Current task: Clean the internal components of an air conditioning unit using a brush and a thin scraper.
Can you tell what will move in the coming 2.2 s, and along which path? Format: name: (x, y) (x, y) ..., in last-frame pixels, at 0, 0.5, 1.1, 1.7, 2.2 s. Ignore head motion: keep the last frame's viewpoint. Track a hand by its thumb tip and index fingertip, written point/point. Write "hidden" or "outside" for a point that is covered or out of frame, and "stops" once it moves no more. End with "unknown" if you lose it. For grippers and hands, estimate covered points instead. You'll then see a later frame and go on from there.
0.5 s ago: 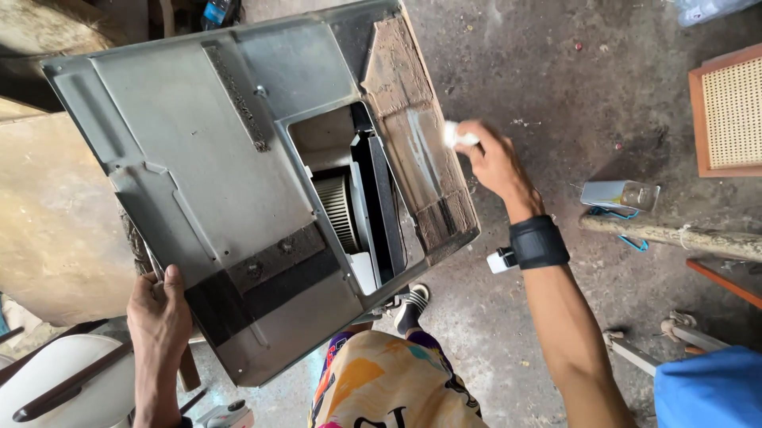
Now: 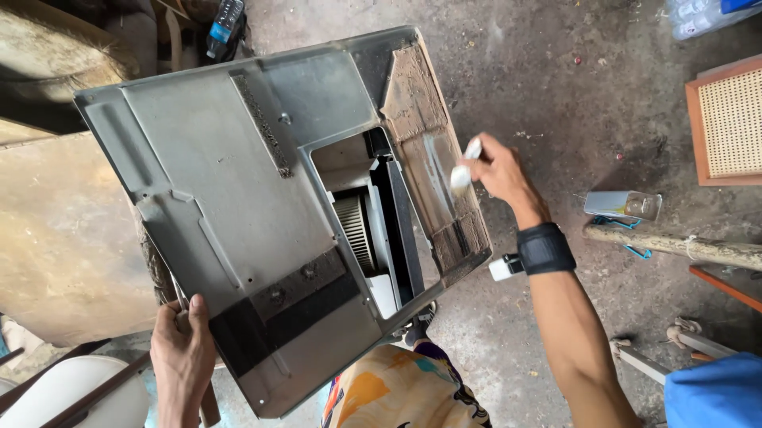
small white brush: (467, 163) (445, 168) (438, 135) (459, 201) (437, 157)
right hand: (467, 163)/(470, 156) (448, 161)/(449, 156) (446, 132)/(445, 128) (458, 195)/(463, 190) (450, 159)/(452, 151)

